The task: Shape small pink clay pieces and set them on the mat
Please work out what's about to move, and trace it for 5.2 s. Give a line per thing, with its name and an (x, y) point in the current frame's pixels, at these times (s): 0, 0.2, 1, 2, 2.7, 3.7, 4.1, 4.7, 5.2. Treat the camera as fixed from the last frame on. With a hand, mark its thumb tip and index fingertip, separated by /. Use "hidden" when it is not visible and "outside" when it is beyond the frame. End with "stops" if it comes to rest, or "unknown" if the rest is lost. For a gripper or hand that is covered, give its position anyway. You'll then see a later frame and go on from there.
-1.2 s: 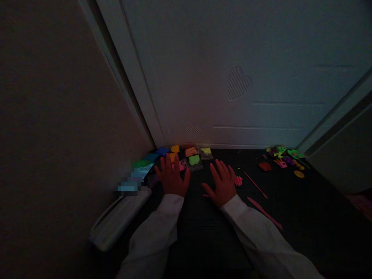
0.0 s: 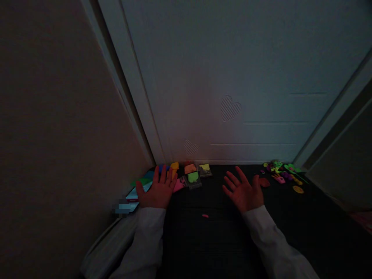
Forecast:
left hand: (140, 183)/(158, 168) (141, 184)/(159, 171) (150, 183)/(167, 172) (134, 187)/(157, 169) (154, 181)/(172, 172) (145, 186)/(162, 172) (140, 186)/(158, 172) (151, 183)/(167, 172) (183, 191)/(187, 184)
right hand: (258, 176)/(239, 167) (262, 175)/(244, 167) (257, 178)/(235, 169) (272, 176)/(248, 166) (209, 204)/(208, 201) (206, 216)/(208, 214) (205, 215)/(207, 213) (205, 217)/(208, 216) (205, 221)/(207, 218)

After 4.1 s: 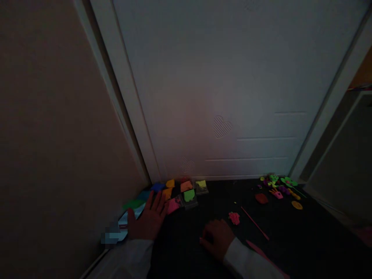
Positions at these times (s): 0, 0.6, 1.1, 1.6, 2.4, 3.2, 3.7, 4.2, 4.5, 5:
left hand: (134, 209)/(154, 192) (146, 206)/(163, 192) (179, 212)/(183, 205) (175, 207)/(168, 193) (178, 205)/(170, 192) unknown
right hand: (202, 240)/(205, 238) (202, 243)/(205, 241) (202, 248)/(205, 244) (201, 242)/(205, 240) (198, 231)/(202, 231) (198, 232)/(204, 228) (199, 228)/(203, 227) (198, 232)/(203, 231) (198, 235)/(203, 235) (199, 251)/(204, 240)

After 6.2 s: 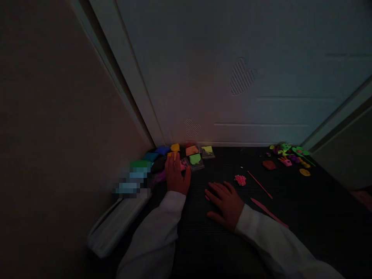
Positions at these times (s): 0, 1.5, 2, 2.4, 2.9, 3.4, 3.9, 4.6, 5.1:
small pink clay piece: (208, 198) hidden (207, 194) (210, 187) (211, 184) (212, 185) (211, 184) (207, 189) (208, 192)
right hand: (211, 217)/(206, 193) (210, 217)/(205, 195) (208, 196)/(207, 194) (211, 188)/(211, 188) (214, 185)/(213, 186) (214, 184)/(214, 185) (213, 185)/(213, 186) (210, 190)/(210, 190) (210, 194)/(209, 193)

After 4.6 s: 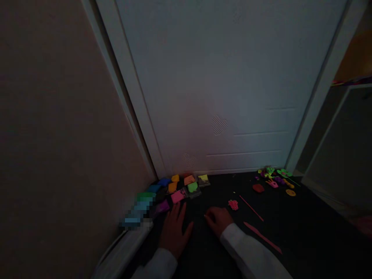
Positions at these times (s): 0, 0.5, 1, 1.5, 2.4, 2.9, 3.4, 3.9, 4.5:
small pink clay piece: (205, 215) (205, 218) (206, 220) (206, 223) (207, 216) (207, 215) (207, 214) (211, 215) (207, 220)
left hand: (190, 222)/(185, 203) (195, 194)/(188, 181) (192, 196)/(186, 183) stops
right hand: (207, 215)/(208, 216) (207, 219)/(207, 219) (206, 222)/(209, 221) (205, 225)/(209, 224) (207, 239)/(206, 218) (207, 244)/(203, 221) (208, 232)/(208, 213) (213, 219)/(214, 217) (211, 226)/(210, 219)

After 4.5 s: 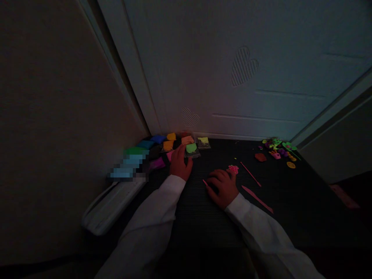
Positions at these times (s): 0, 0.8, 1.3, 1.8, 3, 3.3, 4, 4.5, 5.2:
right hand: (209, 188)/(208, 182) (205, 197)/(203, 181) (206, 191)/(207, 176) (209, 183)/(209, 181) (198, 195)/(202, 178) (195, 197)/(198, 179) (200, 190)/(203, 175) (204, 184)/(204, 182) (198, 196)/(198, 180)

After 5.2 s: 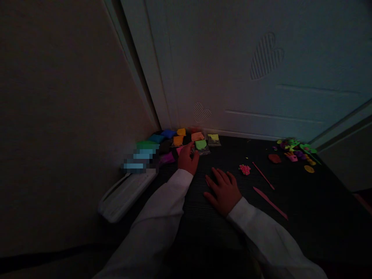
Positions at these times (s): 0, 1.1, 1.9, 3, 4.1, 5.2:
left hand: (197, 152)/(194, 142) (198, 152)/(195, 143) (199, 153)/(197, 144) (207, 165)/(211, 161) (212, 167)/(213, 166) (210, 165)/(211, 164)
right hand: (207, 193)/(208, 177) (203, 203)/(202, 182) (205, 196)/(205, 177) (212, 171)/(210, 169) (218, 169)/(215, 166) (217, 168)/(215, 166)

